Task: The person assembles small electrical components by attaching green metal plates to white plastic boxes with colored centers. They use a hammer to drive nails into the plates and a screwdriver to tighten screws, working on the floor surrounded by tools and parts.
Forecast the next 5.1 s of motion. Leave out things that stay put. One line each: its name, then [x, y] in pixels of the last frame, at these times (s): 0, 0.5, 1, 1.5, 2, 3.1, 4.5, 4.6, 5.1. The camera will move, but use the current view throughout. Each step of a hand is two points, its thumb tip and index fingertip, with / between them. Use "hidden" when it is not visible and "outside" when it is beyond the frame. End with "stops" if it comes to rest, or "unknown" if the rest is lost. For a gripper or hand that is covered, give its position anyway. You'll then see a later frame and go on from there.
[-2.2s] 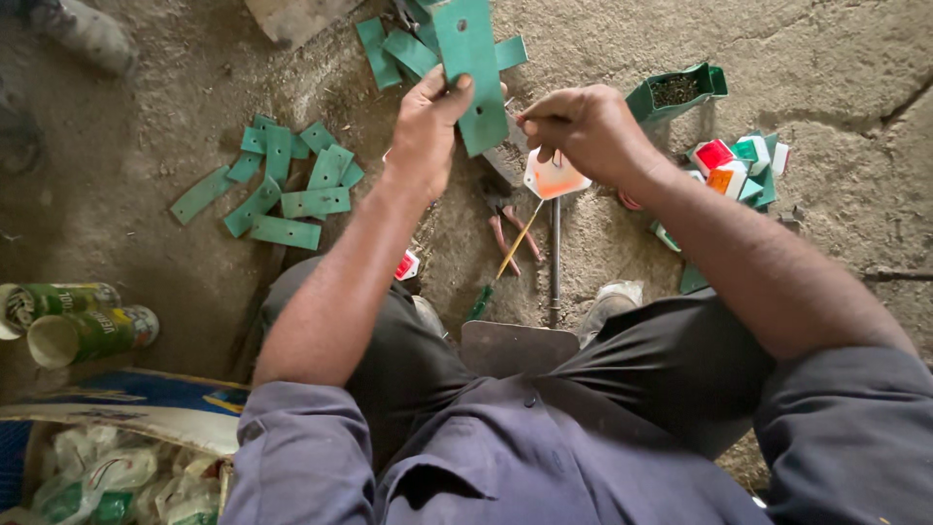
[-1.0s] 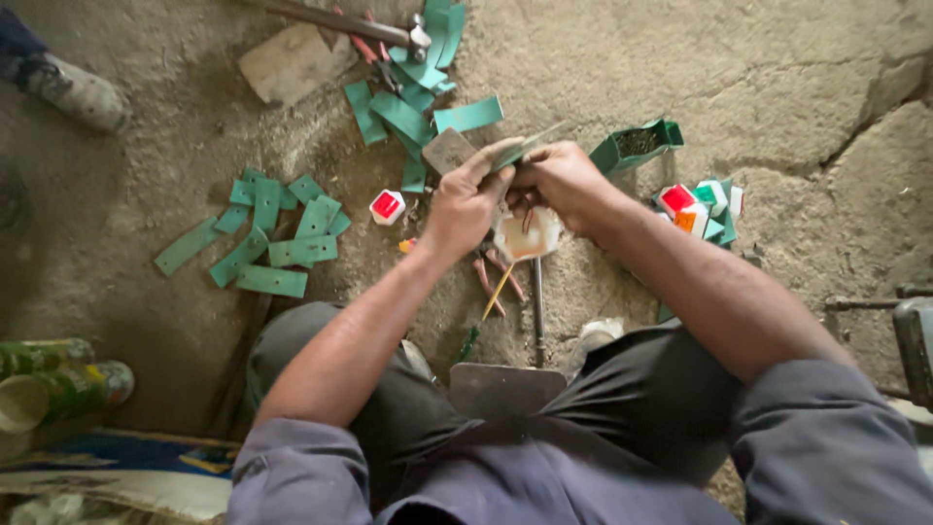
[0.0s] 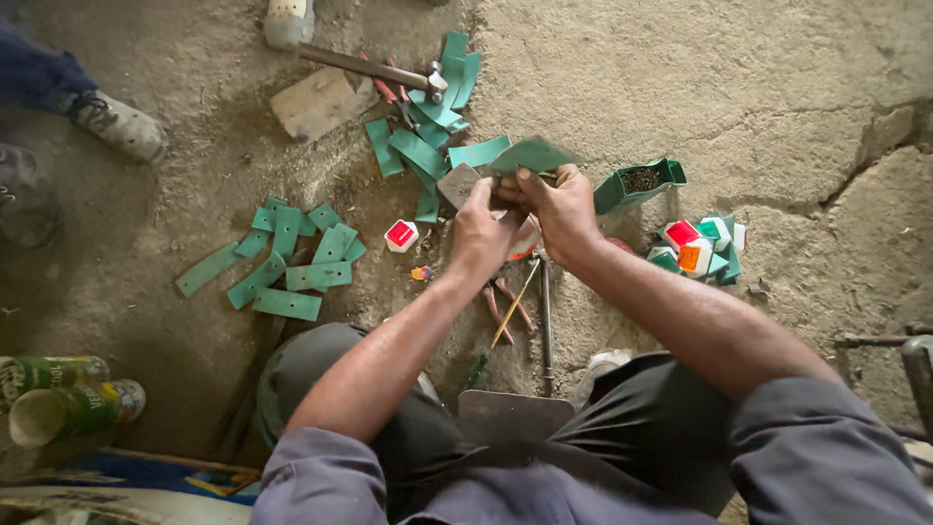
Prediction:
green metal plate with holes: [532, 156] [520, 200] [541, 212] [542, 215] [550, 214] [497, 225] [509, 242] stops
white plastic box with orange center: [522, 241] [511, 244] [499, 230] [515, 234] [523, 188] [488, 169] [513, 189] stops
left hand: [525, 207]/[514, 189] [502, 192]/[483, 160] [505, 200]/[505, 180] [510, 204]/[508, 179] [493, 181]/[508, 148] [509, 177]/[483, 143] [523, 202]/[515, 153] [523, 202]/[515, 154] [524, 203]/[509, 149]
right hand: [521, 168]/[514, 165] [519, 193]/[521, 173] [529, 186]/[513, 181] [524, 174]/[526, 176] [556, 137]/[551, 146] [509, 214]/[512, 145] [508, 239]/[510, 144] [509, 240]/[510, 144] [509, 236]/[515, 138]

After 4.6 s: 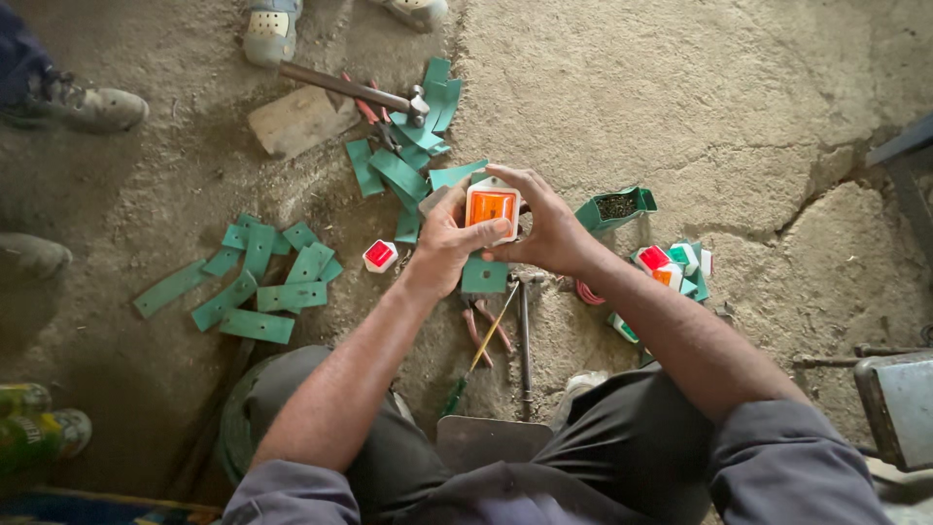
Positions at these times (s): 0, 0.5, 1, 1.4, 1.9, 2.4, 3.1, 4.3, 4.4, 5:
green metal plate with holes: [487, 262] [487, 260] [486, 261] [486, 262] [488, 261] [488, 260] [467, 225] [473, 238] [473, 238] [451, 245]
white plastic box with orange center: [493, 211] [496, 208] [495, 208] [494, 207] [496, 207] [495, 206] [464, 186] [471, 198] [471, 195] [456, 211]
left hand: [503, 223]/[495, 177] [503, 224]/[489, 172] [502, 224]/[484, 167] [500, 219]/[490, 181] [504, 227]/[491, 179] [506, 227]/[491, 176] [477, 208]/[464, 155] [471, 212]/[474, 175] [470, 211]/[472, 174] [468, 225]/[460, 199]
right hand: [488, 259]/[491, 167] [488, 255]/[495, 162] [489, 252]/[498, 160] [484, 251]/[500, 161] [491, 249]/[504, 159] [489, 247]/[502, 159] [504, 213]/[492, 198] [494, 232]/[485, 231] [494, 238]/[486, 232] [623, 210]/[624, 206]

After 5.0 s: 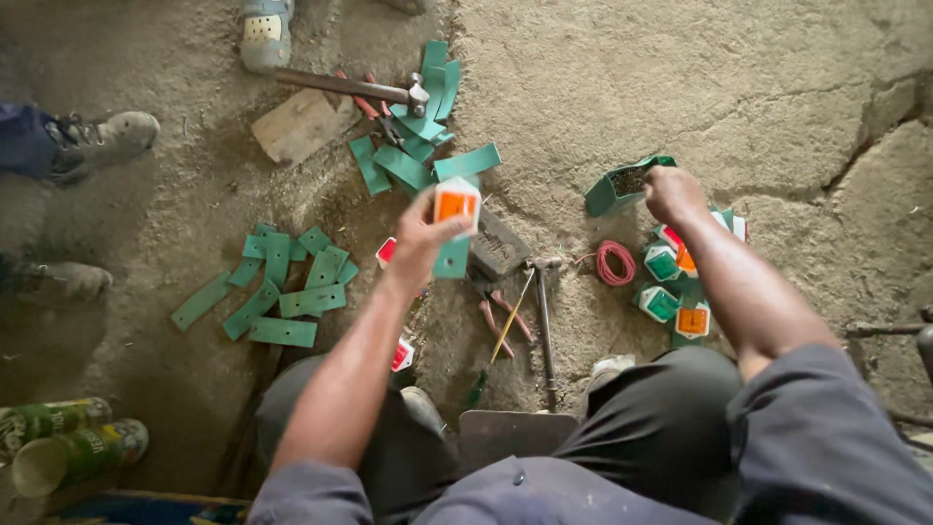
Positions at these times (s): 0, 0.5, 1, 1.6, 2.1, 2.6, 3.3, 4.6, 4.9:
green metal plate with holes: [453, 244] [466, 279] [459, 302] [473, 298] [468, 303] stops
white plastic box with orange center: [456, 209] [477, 249] [475, 274] [478, 269] [472, 275] [486, 281] stops
left hand: [468, 223]/[461, 195] [486, 260]/[473, 242] [484, 278]/[471, 262] [490, 273]/[474, 260] [481, 281]/[468, 268] [489, 289]/[485, 272] stops
right hand: [641, 190]/[641, 185] [660, 193]/[662, 190] [626, 204]/[633, 205] [626, 201]/[623, 195] [626, 178]/[627, 168] [550, 215]/[547, 211] [510, 268]/[509, 263] [499, 265]/[492, 262] [501, 265]/[494, 261]

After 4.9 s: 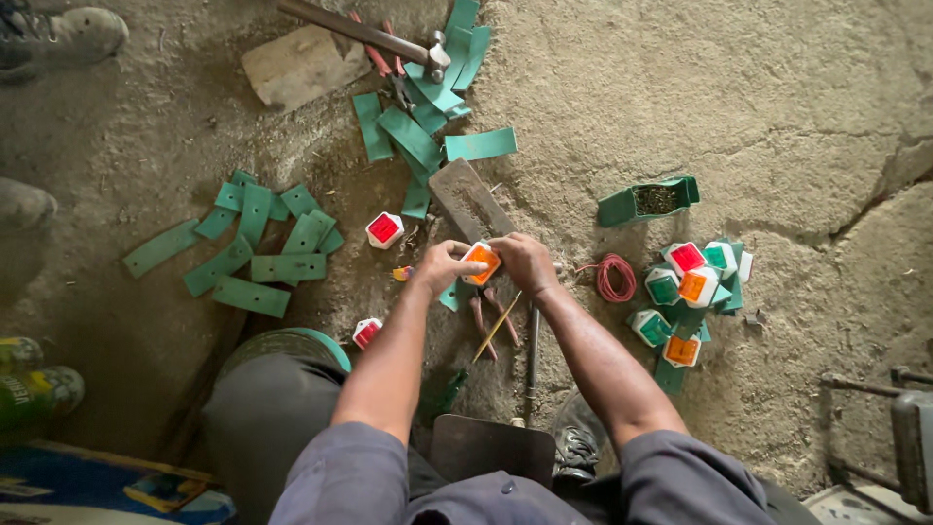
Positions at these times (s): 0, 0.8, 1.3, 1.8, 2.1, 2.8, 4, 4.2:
green metal plate with holes: [458, 287] [473, 284] [470, 275] [482, 274] [481, 276] [483, 289] [484, 233] [513, 231]
white plastic box with orange center: [480, 262] [487, 258] [484, 250] [492, 243] [490, 249] [491, 260] [458, 218] [486, 221]
small hammer with dark metal handle: [532, 347] [532, 347] [555, 314] [555, 256] [541, 254] [526, 282] hidden hidden
left hand: [482, 269]/[472, 251] [489, 264]/[474, 248] [489, 257]/[477, 242] [498, 254]/[480, 239] [496, 257]/[473, 243] [500, 263]/[477, 250] [472, 221]/[465, 205] [478, 226]/[478, 209]
right hand: [498, 251]/[490, 245] [558, 261]/[564, 259] [553, 289]/[561, 297] [553, 251]/[554, 239] [547, 249]/[552, 225] [533, 257]/[539, 228] [495, 257]/[493, 245] [527, 228]/[520, 223]

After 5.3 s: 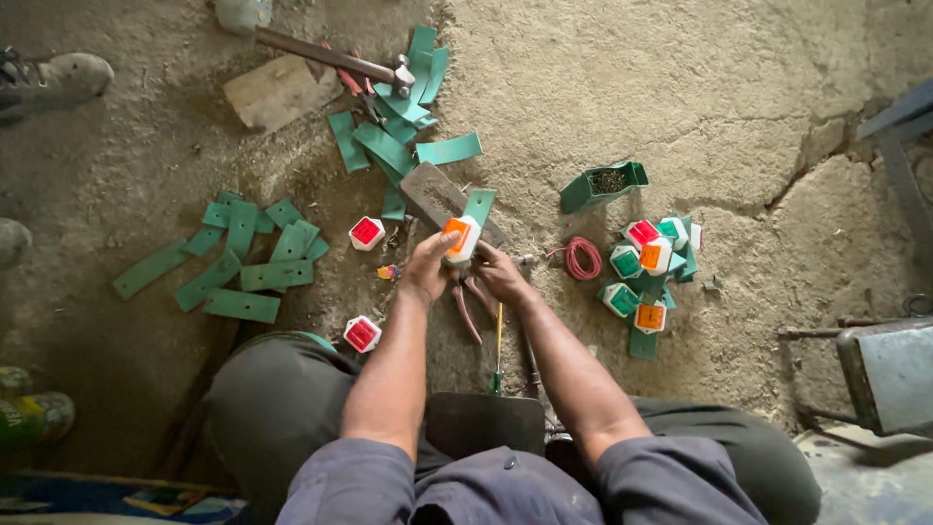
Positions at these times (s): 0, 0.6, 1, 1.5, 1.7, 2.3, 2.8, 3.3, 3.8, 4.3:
green metal plate with holes: [474, 216] [472, 221] [462, 247] [463, 240] [458, 238] [469, 243] [477, 253] stops
white plastic box with orange center: [459, 238] [464, 246] [451, 267] [454, 260] [449, 260] [454, 262] [462, 273] stops
small metal nail: hidden hidden hidden hidden hidden hidden [491, 251] [486, 251] [474, 256] [470, 258]
left hand: [452, 232]/[463, 231] [472, 252]/[462, 238] [461, 262]/[448, 255] [464, 260]/[448, 256] [462, 258]/[445, 256] [465, 264]/[458, 256] [471, 273]/[454, 265] stops
right hand: [470, 262]/[461, 242] [495, 268]/[497, 261] [590, 182]/[599, 180] [597, 190]/[595, 182] [598, 183]/[602, 179] [555, 210]/[550, 201] [509, 249]/[507, 237] [491, 251]/[495, 254] [481, 259]/[478, 254] [473, 258]/[470, 252]

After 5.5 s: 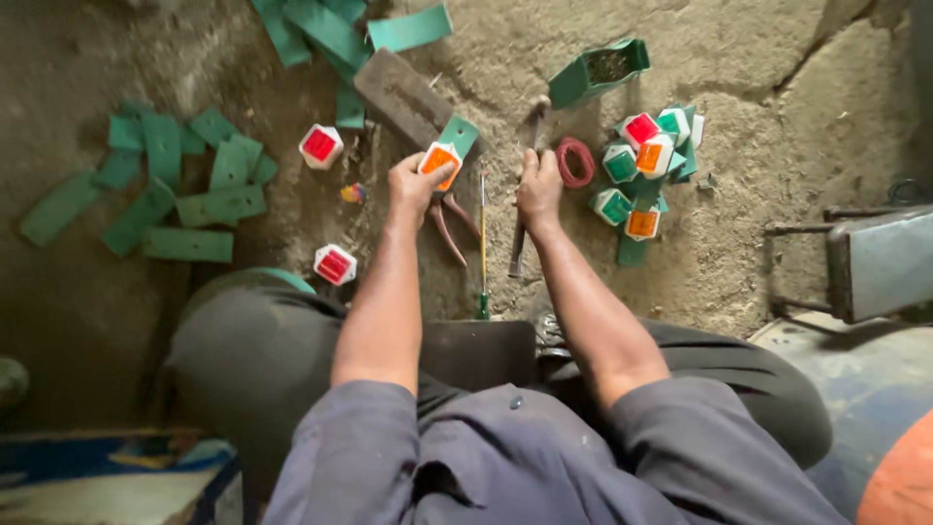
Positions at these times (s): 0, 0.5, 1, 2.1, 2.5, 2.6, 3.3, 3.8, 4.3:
green metal plate with holes: [455, 143] [447, 134] [449, 136] [448, 136] [462, 113] [469, 116] [569, 75] outside outside
white plastic box with orange center: [439, 166] [433, 158] [435, 162] [434, 160] [448, 141] [453, 147] [538, 108] outside outside
small hammer with dark metal handle: [528, 182] [496, 128] [495, 145] [501, 155] [515, 216] [507, 230] stops
screwdriver with green handle and yellow shaft: [483, 251] [483, 251] [483, 251] [483, 251] [483, 251] [483, 251] [483, 251] [504, 197] [542, 143]
left hand: [450, 160]/[443, 156] [448, 158]/[441, 159] [448, 159]/[441, 161] [448, 159]/[441, 158] [456, 143]/[443, 130] [466, 153]/[451, 139] [474, 242]/[454, 235] [500, 207]/[489, 206] [491, 159]/[479, 129]
right hand: [528, 153]/[525, 161] [501, 141]/[501, 122] [496, 148]/[497, 125] [500, 154]/[500, 134] [503, 172]/[511, 153] [493, 158]/[490, 150] [517, 99]/[538, 91] outside outside

